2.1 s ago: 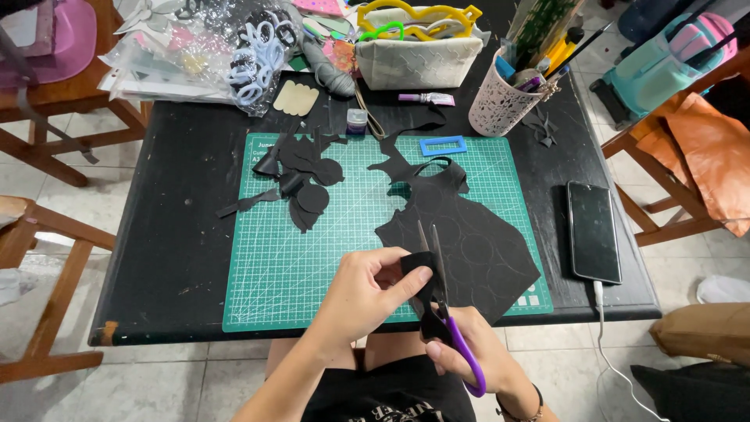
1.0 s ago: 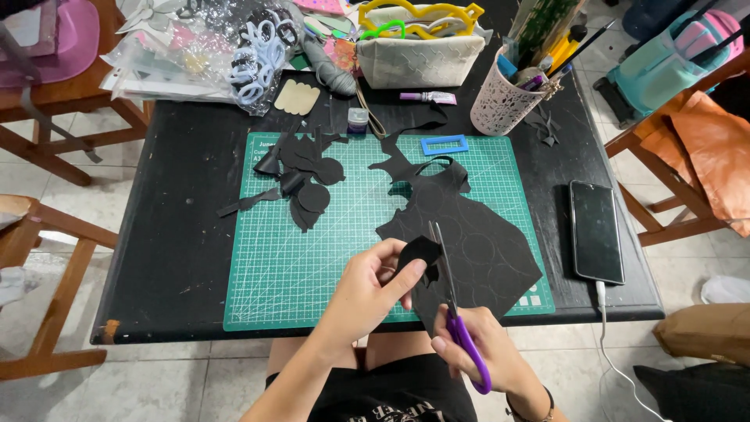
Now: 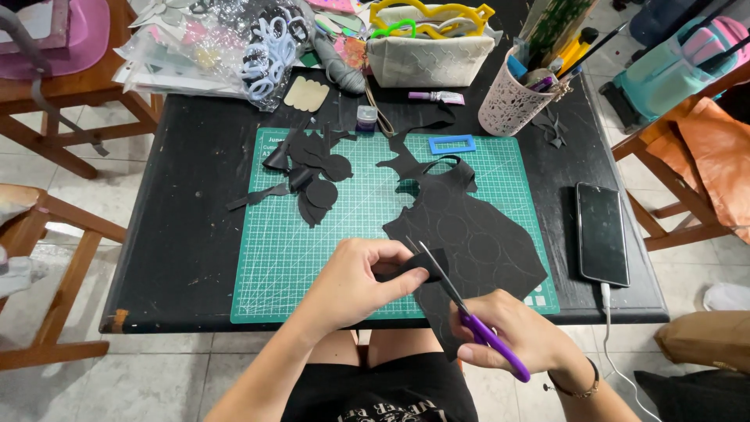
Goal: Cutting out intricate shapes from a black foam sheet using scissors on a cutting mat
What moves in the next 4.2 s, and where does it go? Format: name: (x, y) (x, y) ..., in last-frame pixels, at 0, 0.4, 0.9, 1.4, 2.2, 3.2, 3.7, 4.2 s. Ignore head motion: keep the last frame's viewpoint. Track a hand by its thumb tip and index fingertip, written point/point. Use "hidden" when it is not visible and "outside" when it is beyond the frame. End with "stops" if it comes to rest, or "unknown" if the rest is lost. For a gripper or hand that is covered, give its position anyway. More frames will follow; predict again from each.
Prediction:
purple-handled scissors: (462, 309) (466, 314) (468, 318) (468, 316) (446, 309) (454, 221) (555, 193) (604, 102)
small black foam cutout: (422, 265) (421, 268) (423, 271) (432, 268) (440, 272) (329, 273) (319, 191) (319, 191)
thin black foam offcut: hidden hidden hidden hidden hidden (409, 263) (503, 222) (556, 120)
left hand: (425, 276)/(423, 283) (425, 279)/(429, 281) (425, 283)/(429, 282) (428, 267)/(428, 273) (432, 273)/(433, 278) (331, 254)/(327, 250) (321, 200)/(315, 172) (430, 365)/(438, 356)
right hand: (455, 354)/(473, 341) (455, 356)/(478, 346) (458, 361)/(483, 348) (464, 365)/(479, 349) (431, 349)/(439, 346) (436, 246)/(455, 242) (522, 203)/(541, 205) (563, 110)/(581, 115)

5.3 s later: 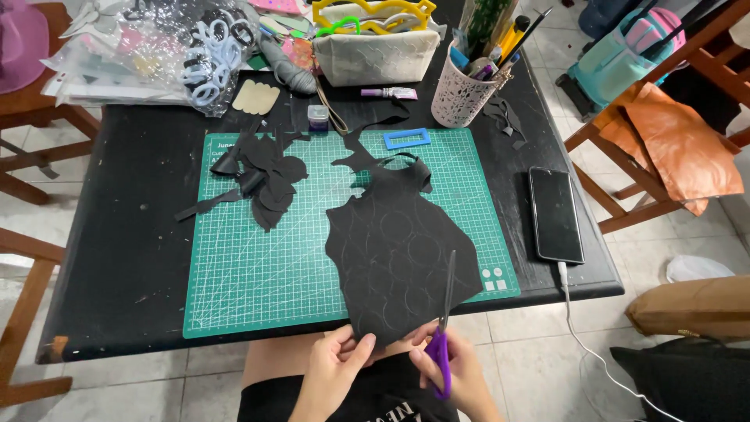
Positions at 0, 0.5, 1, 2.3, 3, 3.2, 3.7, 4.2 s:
purple-handled scissors: (443, 328) (429, 405) (396, 377) (403, 383) (426, 362) (428, 359) stops
large black foam sheet with traced outlines: (398, 250) (393, 254) (384, 260) (390, 259) (407, 253) stops
left hand: (374, 337)/(347, 360) (375, 342)/(374, 351) (382, 346)/(368, 367) (387, 339)/(379, 322) (410, 318)/(369, 315) (412, 318)/(380, 309) (416, 318)/(387, 307) (414, 315)/(387, 290)
right hand: (410, 351)/(416, 347) outside (389, 421)/(394, 412) (391, 420)/(404, 418) (418, 406)/(411, 398) (419, 400)/(405, 392) (421, 398)/(406, 383) (422, 399)/(416, 392)

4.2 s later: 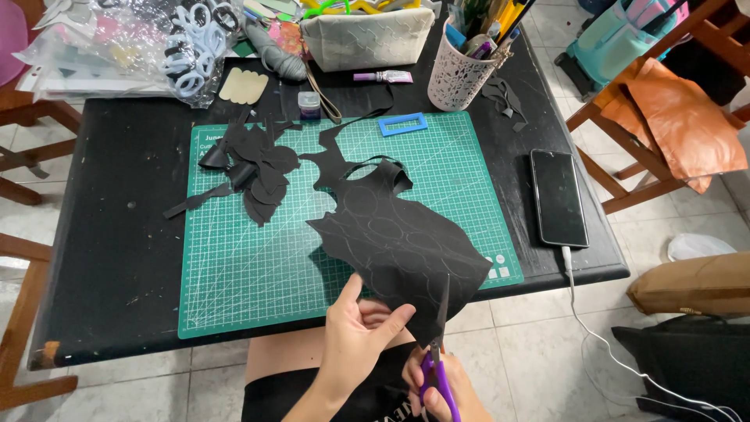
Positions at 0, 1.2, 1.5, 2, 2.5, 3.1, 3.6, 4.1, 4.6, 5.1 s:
purple-handled scissors: (435, 349) (441, 355) (441, 355) (445, 356) (447, 355) (447, 353) (449, 354) (453, 358) (447, 353) (441, 349)
large black foam sheet with traced outlines: (403, 243) (411, 247) (413, 248) (415, 249) (416, 252) stops
left hand: (414, 308)/(386, 283) (413, 320)/(387, 300) (414, 324)/(368, 312) (414, 330)/(388, 311) (410, 333)/(385, 313) (410, 340)/(372, 319) (409, 339)/(368, 316) (409, 342)/(364, 318) (408, 344)/(370, 320) (398, 338)/(390, 273)
right hand: (425, 394)/(419, 385) (446, 401)/(437, 398) (449, 403)/(438, 397) (462, 404)/(451, 400) (469, 401)/(465, 397) (471, 396)/(466, 391) (473, 396)/(473, 389) (471, 405)/(477, 394) (468, 400)/(474, 387) (459, 393)/(469, 378)

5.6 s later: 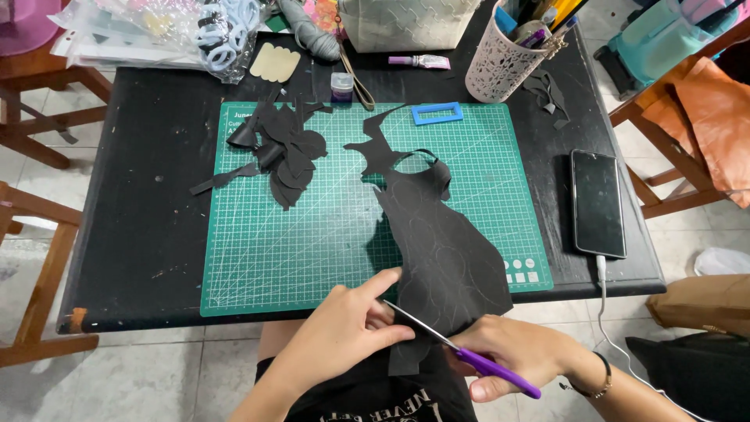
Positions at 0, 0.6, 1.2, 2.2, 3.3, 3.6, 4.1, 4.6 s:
purple-handled scissors: (456, 349) (453, 345) (442, 350) (439, 354) (431, 359) (434, 359) (441, 361) (441, 354)
left hand: (414, 337)/(407, 274) (411, 332)/(398, 265) (416, 336)/(392, 269) (415, 340)/(393, 271) (423, 345)/(391, 274) (415, 308)/(371, 300) (421, 315)/(400, 298) (430, 316)/(412, 293)
right hand: (473, 399)/(476, 376) (468, 395)/(475, 374) (462, 398)/(460, 386) (455, 399)/(451, 391) (427, 401)/(429, 404) (430, 400)/(432, 402) (439, 398)/(426, 393) (435, 388)/(419, 383)

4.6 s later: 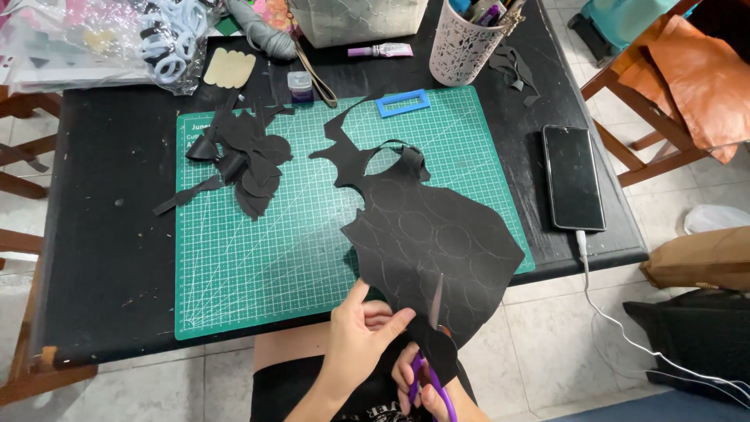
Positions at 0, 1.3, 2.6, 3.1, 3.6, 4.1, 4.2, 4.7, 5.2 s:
purple-handled scissors: (427, 349) (434, 352) (436, 357) (408, 358) (395, 345) (397, 345) (397, 344) (400, 347) (411, 343)
large black foam sheet with traced outlines: (428, 246) (422, 247) (425, 258) (407, 254) stops
left hand: (413, 312)/(393, 290) (412, 320)/(393, 298) (398, 329)/(383, 307) (361, 295)/(337, 259) (368, 307)/(346, 266) (372, 308)/(349, 267) (373, 309)/(351, 267) (371, 312)/(354, 267) (373, 307)/(329, 236)
right hand: (420, 387)/(408, 381) (443, 390)/(425, 388) (441, 395)/(449, 398) (414, 401)/(412, 408) (401, 395)/(398, 390) (406, 396)/(398, 389) (404, 394)/(397, 388) (409, 396)/(411, 390) (418, 394)/(419, 390)

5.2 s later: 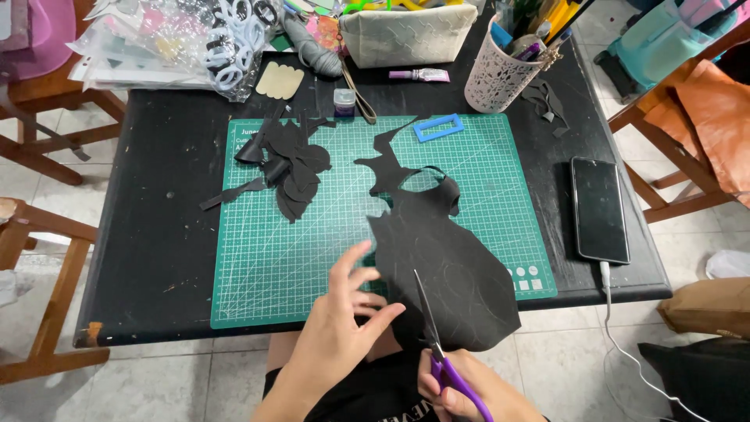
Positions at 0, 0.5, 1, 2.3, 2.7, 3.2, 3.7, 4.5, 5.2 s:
purple-handled scissors: (437, 349) (444, 352) (449, 354) (450, 359) (452, 362) (459, 360) (460, 357) (432, 356) (430, 356)
large black foam sheet with traced outlines: (442, 267) (451, 269) (459, 273) (461, 277) (460, 278) (460, 278) (461, 277) (462, 271) (461, 271)
left hand: (401, 313)/(363, 242) (410, 319)/(421, 275) (416, 336)/(425, 258) (417, 350)/(436, 275) (417, 351)/(438, 277) (415, 353)/(439, 280) (416, 351)/(439, 277) (414, 327)/(417, 268) (413, 327)/(418, 268)
right hand: (445, 397)/(440, 397) (458, 399)/(450, 397) (463, 404)/(452, 397) (476, 412)/(467, 395) (475, 411)/(469, 395) (474, 411)/(479, 390) (473, 408)/(483, 385) (433, 401)/(425, 400) (427, 397)/(427, 398)

